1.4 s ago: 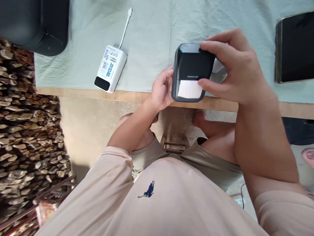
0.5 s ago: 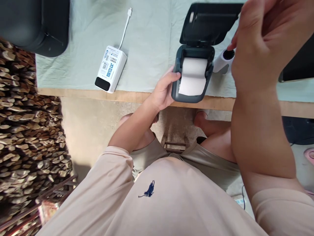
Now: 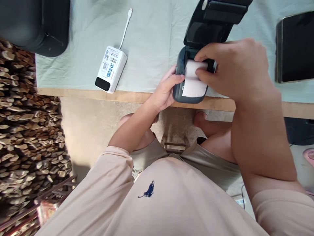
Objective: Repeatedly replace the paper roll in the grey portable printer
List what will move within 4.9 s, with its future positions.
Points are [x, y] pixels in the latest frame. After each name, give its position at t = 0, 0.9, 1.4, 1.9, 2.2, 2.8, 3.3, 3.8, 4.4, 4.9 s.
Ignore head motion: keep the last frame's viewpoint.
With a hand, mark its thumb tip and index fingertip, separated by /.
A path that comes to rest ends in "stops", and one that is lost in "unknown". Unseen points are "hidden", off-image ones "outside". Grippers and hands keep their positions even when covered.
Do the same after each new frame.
white paper roll with small core: [196, 70] [243, 43] [268, 28] [254, 41] stops
white paper roll with large core: [224, 61] [224, 61] [224, 61] [224, 61] [226, 59] [249, 31] [224, 33] [202, 63] [187, 67] [193, 71]
left hand: [184, 72]/[186, 68] [175, 69]/[184, 69] [180, 68]/[187, 70] [181, 67]/[187, 69] [178, 68]/[185, 70] [179, 67]/[186, 66] [182, 68]/[187, 63] [186, 70]/[186, 71] [179, 62]/[183, 69] [183, 77]/[181, 62]

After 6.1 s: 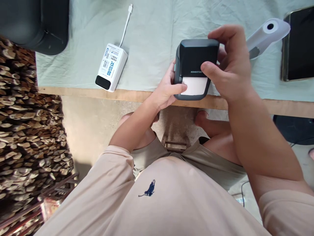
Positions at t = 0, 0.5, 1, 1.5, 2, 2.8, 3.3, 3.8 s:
white paper roll with large core: [194, 85] [191, 91] [193, 90] [193, 88] [192, 87] [199, 67] [199, 67] [201, 70]
left hand: [188, 86]/[187, 58] [190, 67]/[189, 62] [182, 62]/[193, 60] [178, 60]/[190, 54] [172, 57]/[187, 62] [190, 63]/[191, 66] [192, 63]/[192, 64] [193, 67]/[194, 67]
right hand: [202, 72]/[206, 42] [196, 79]/[200, 44] [197, 75]/[201, 44] [200, 73]/[201, 41] [201, 80]/[204, 33] outside/[244, 26] [203, 65]/[199, 63] [203, 77]/[197, 65]

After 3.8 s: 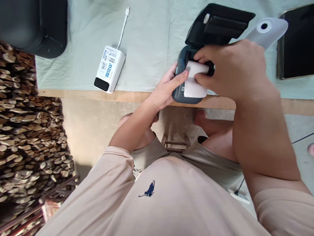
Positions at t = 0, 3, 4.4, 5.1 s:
grey portable printer: [192, 75] [189, 71] [187, 70] [192, 74]
white paper roll with small core: [259, 33] [247, 14] [186, 65] [194, 71]
white paper roll with large core: [198, 70] [216, 64] stops
left hand: [189, 68]/[190, 68] [177, 63]/[187, 62] [180, 57]/[188, 61] [188, 86]/[187, 64]
right hand: [200, 77]/[194, 65] [218, 47]/[235, 1] [189, 68]/[186, 78] [237, 41]/outside

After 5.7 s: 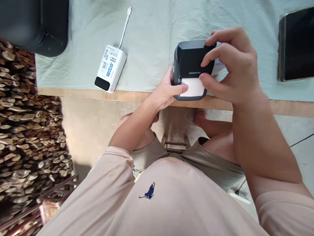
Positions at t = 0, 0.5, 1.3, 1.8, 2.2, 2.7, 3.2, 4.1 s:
white paper roll with small core: [192, 86] [191, 92] [189, 88] [196, 67] [196, 65] [199, 71] [289, 27] [252, 42]
left hand: [190, 86]/[186, 63] [188, 63]/[190, 61] [175, 59]/[190, 58] [186, 62]/[191, 61] [184, 65]/[192, 63] [190, 71]/[192, 67] [181, 64]/[191, 66] [180, 65]/[191, 67]
right hand: [200, 75]/[201, 69] [192, 82]/[193, 49] [198, 86]/[196, 51] [214, 30]/[218, 29] [206, 41]/[205, 42] [204, 79]/[194, 62] [284, 11]/[280, 11] [258, 40]/[279, 6]

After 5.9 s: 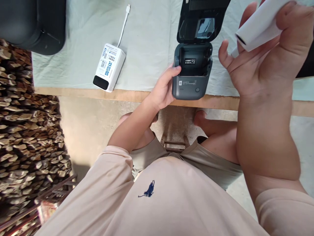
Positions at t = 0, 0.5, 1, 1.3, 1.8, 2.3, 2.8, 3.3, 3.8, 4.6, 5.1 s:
white paper roll with large core: [260, 26] [204, 57] [195, 65] [189, 67] [196, 71] [189, 83] [189, 92] [189, 91] [190, 88] [197, 67] [196, 69]
left hand: [178, 63]/[190, 69] [185, 66]/[189, 64] [186, 65]/[188, 66] [185, 61]/[188, 64] [185, 77]/[186, 60] [185, 72]/[185, 61] [185, 64]/[190, 60] [182, 64]/[192, 56] [175, 60]/[182, 60] [185, 57]/[192, 62] [185, 60]/[190, 62]
right hand: [282, 13]/outside [199, 69]/[196, 52] [195, 68]/[189, 70] [188, 74]/[183, 82] [221, 43]/outside [198, 72]/[193, 70] [202, 82]/[201, 44] [201, 79]/[201, 46] [189, 88]/[203, 38] [264, 6]/[241, 37] [203, 72]/[198, 61]

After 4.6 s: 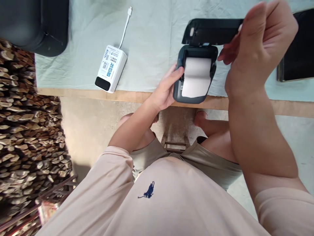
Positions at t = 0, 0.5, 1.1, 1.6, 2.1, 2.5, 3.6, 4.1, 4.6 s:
white paper roll with small core: [251, 42] [251, 42] [251, 42] [251, 42] [251, 42] [251, 42] hidden [278, 24] [260, 23]
white paper roll with large core: [198, 68] [197, 70] [266, 22] [240, 54] [221, 67] stops
left hand: [186, 58]/[193, 63] [186, 62]/[191, 63] [183, 61]/[192, 65] [182, 61]/[193, 62] [181, 62]/[193, 61] [181, 62]/[193, 64] [182, 61]/[193, 65] stops
right hand: [264, 9]/[242, 39] [204, 73]/[199, 62] [250, 36]/[249, 28] [214, 65]/[232, 54] [215, 80]/[222, 50] [234, 61]/[266, 34] unknown

